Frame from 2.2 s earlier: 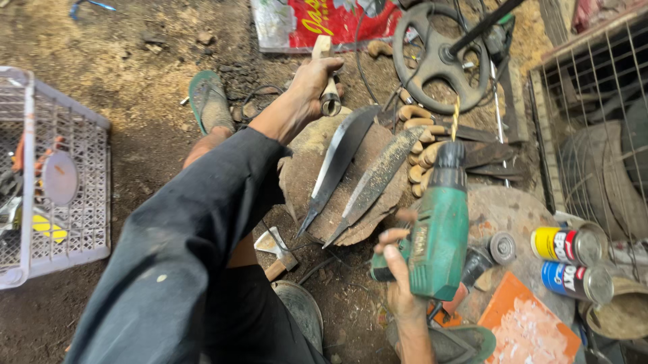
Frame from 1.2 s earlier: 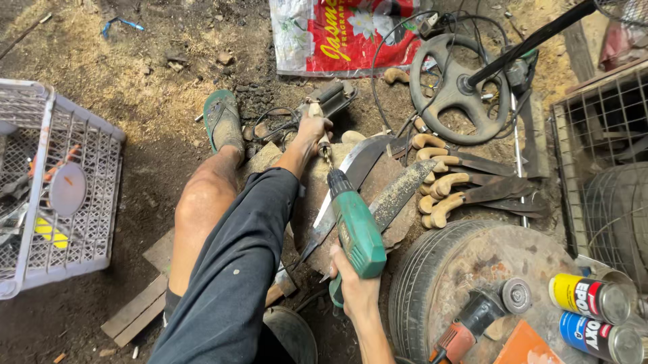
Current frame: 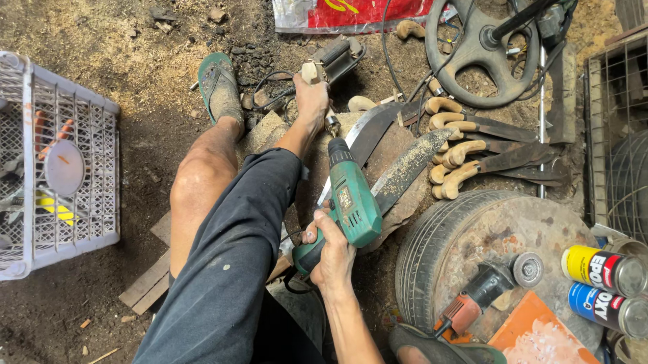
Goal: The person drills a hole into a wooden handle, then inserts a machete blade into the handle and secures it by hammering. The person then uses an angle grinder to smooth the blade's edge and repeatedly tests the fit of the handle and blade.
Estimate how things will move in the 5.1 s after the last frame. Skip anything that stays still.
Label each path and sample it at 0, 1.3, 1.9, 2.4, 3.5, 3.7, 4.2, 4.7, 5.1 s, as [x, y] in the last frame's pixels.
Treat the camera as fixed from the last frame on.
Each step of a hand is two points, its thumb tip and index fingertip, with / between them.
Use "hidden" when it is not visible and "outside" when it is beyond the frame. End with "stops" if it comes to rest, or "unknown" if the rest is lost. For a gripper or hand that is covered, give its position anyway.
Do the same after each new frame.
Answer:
green electric drill: [351, 202] [356, 202] [354, 199] [354, 205] [351, 206] [354, 197] [357, 202] [341, 203] [341, 216]
pale wooden handle with metal ferrule: [320, 96] [319, 97] [318, 100] [317, 100] [319, 99] [321, 96] [320, 94] [321, 98] [314, 80]
left hand: [325, 88]/[305, 70] [316, 69]/[301, 73] [317, 71]/[304, 74] [314, 73]/[301, 77] [319, 72]/[309, 75] [321, 70]/[308, 71] [316, 68]/[297, 69] [323, 63]/[321, 74] [301, 48]/[319, 61]
right hand: [319, 215]/[324, 204] [324, 216]/[327, 204] [321, 214]/[325, 200] [322, 220]/[327, 206] [319, 222]/[324, 206] [319, 211]/[324, 197] [323, 216]/[326, 202] [313, 220]/[318, 205] [324, 241]/[334, 229]

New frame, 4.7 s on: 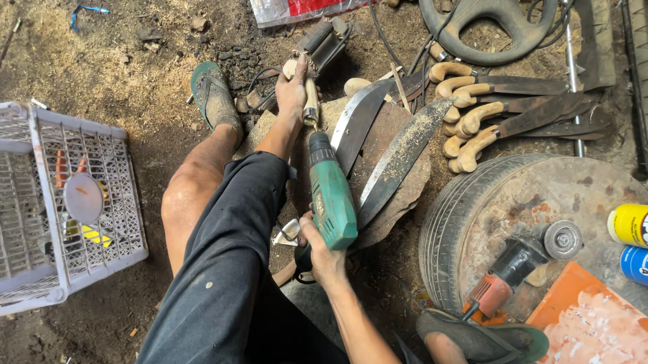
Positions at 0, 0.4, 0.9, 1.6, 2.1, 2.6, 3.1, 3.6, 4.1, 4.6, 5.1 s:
green electric drill: [330, 202] [334, 214] [442, 232] [383, 262] [370, 277] [356, 315] stops
pale wooden handle with metal ferrule: [308, 93] [295, 76] [314, 90] [334, 148] [346, 143] [359, 155] [353, 166] [355, 180] [312, 139] [306, 156] [307, 151]
dark machete blade with shiny edge: [350, 133] [350, 133] [350, 133] [350, 133] [350, 133] [350, 133] [350, 133] [350, 133] [350, 133] [344, 166] [341, 168]
left hand: [302, 57]/[304, 68] [275, 46]/[298, 55] [306, 52]/[315, 49] [329, 119]/[341, 97] [342, 121]/[348, 101] [363, 149]/[342, 93] [345, 142]/[336, 92] [355, 147]/[354, 108] [330, 124]/[317, 93] [299, 173]/[299, 144] [308, 181]/[312, 144]
right hand: [305, 222]/[310, 206] [320, 242]/[329, 229] [415, 252]/[440, 240] [381, 287]/[405, 261] [375, 292]/[389, 275] [352, 215]/[363, 207] [358, 233]/[364, 221] [375, 230]/[373, 227] [376, 227]/[376, 215] [325, 198]/[356, 181] [334, 195]/[335, 190]

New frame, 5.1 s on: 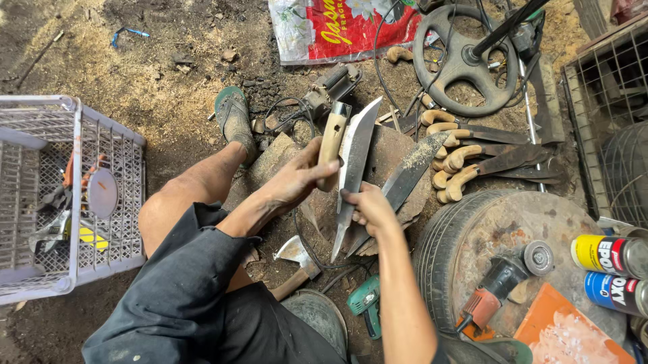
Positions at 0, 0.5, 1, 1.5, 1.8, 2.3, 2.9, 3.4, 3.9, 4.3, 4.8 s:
pale wooden handle with metal ferrule: [331, 145] [344, 173] [359, 187] [361, 189] [370, 178] [360, 174] [358, 168] [367, 159] [352, 166] [341, 171] [337, 197]
dark machete blade with shiny edge: [353, 167] [578, 156] [595, 220] [522, 139] [477, 110] [475, 105] [476, 89] [439, 94] [404, 71] [367, 49] [299, 79]
left hand: [332, 168]/[334, 141] [352, 192]/[355, 166] [361, 200]/[367, 171] [371, 207]/[364, 181] [376, 194]/[368, 173] [383, 189]/[383, 171] [382, 176]/[384, 154] [394, 166]/[393, 149] [370, 159]/[364, 96] [361, 75]/[366, 67] [365, 61]/[352, 55]
right hand: [343, 192]/[342, 189] [472, 166]/[482, 153] [445, 174]/[456, 163] [403, 166]/[409, 167] [410, 153]/[415, 152] [393, 152]/[399, 153] [388, 149]/[396, 144] [398, 143]/[408, 131] [373, 135]/[377, 116] [332, 174]/[333, 161] [318, 200]/[331, 188]

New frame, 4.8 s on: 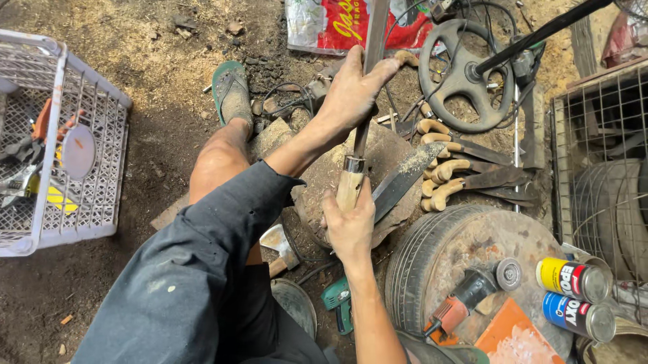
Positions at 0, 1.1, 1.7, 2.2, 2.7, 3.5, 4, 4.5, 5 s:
pale wooden handle with metal ferrule: [348, 190] [348, 210] [345, 222] [343, 215] [294, 259] [328, 275] stops
dark machete blade with shiny edge: [373, 66] [408, 85] [353, 83] [357, 86] [341, 94] [329, 127] [343, 175] [284, 189] [268, 188]
small hatchet with wooden handle: [280, 258] [280, 258] [280, 258] [280, 258] [280, 258] [280, 258] [280, 258] [297, 259] [298, 255]
left hand: [394, 63]/[378, 56] [407, 114]/[398, 76] [374, 53]/[362, 68] [381, 53]/[360, 54] [332, 55]/[352, 77] [315, 95]/[327, 116] [342, 187]/[351, 173] [316, 168]/[306, 171] [308, 173]/[293, 177]
right hand: [327, 191]/[340, 181] [322, 198]/[335, 205] [322, 219]/[328, 224] [319, 208]/[329, 216] [285, 270]/[300, 248] [337, 178]/[346, 178] [395, 173]/[405, 162] [281, 262]/[289, 267] [301, 250]/[286, 254]

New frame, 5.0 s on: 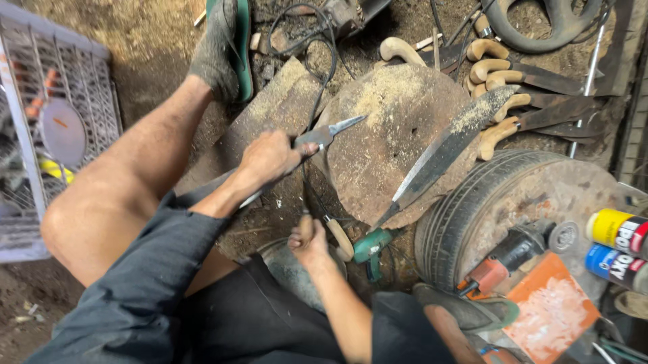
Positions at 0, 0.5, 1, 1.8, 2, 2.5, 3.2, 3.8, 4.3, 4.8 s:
pale wooden handle with metal ferrule: [341, 239] [341, 239] [341, 239] [341, 239] [341, 239] [341, 239] [341, 239] [341, 239] [341, 239] [326, 241]
dark machete blade with shiny edge: [265, 170] [260, 168] [270, 161] [270, 161] [269, 157] [273, 161] [320, 133] [350, 142] [360, 147] [345, 76]
small hatchet with wooden handle: [306, 224] [346, 246] [387, 174] [390, 120] [371, 111] [363, 126] [313, 267] [303, 242] [294, 250] [294, 250]
left hand: [313, 150]/[295, 151] [318, 145]/[293, 159] [319, 138]/[291, 151] [317, 143]/[296, 159] [315, 141]/[295, 158] [314, 137]/[292, 147] [325, 98]/[325, 131] [355, 146]/[357, 138] [364, 97]/[351, 58] outside
right hand: [309, 219]/[293, 222] [370, 266]/[358, 260] [366, 181]/[383, 157] [370, 103]/[376, 102] [360, 121]/[367, 116] [349, 136]/[361, 117] [329, 299]/[332, 275] [300, 264]/[294, 255] [380, 246]/[365, 253] [329, 259]/[332, 253]

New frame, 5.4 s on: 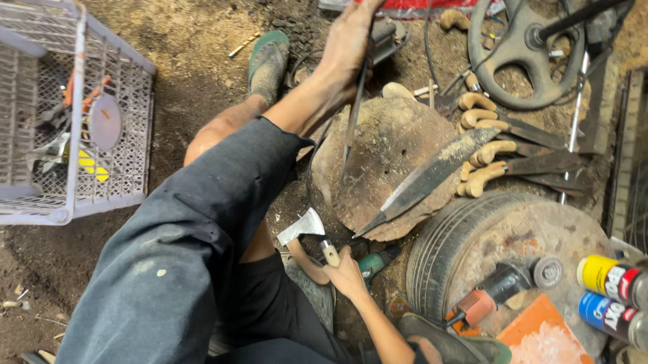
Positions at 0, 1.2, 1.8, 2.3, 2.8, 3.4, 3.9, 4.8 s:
pale wooden handle with metal ferrule: [332, 256] [344, 213] [356, 203] [312, 249] [338, 245] stops
dark machete blade with shiny edge: [360, 81] [378, 81] [472, 84] [366, 53] [280, 65] [279, 66] [270, 62] [269, 71]
small hatchet with wooden handle: [299, 245] [299, 245] [299, 245] [299, 245] [294, 239] [330, 209] [325, 169] [337, 161]
left hand: [373, 2]/[372, 9] [417, 33]/[399, 0] [509, 113]/[496, 10] outside/[393, 1] [276, 44]/[291, 54] [278, 46]/[292, 56] [277, 50]/[283, 56] [280, 52]/[284, 59]
right hand: [327, 266]/[341, 258] [322, 204]/[331, 209] [327, 196]/[339, 204] [300, 255]/[315, 246] [289, 259]/[305, 251] [312, 223]/[320, 222] [316, 181]/[321, 196] [332, 182]/[334, 200]

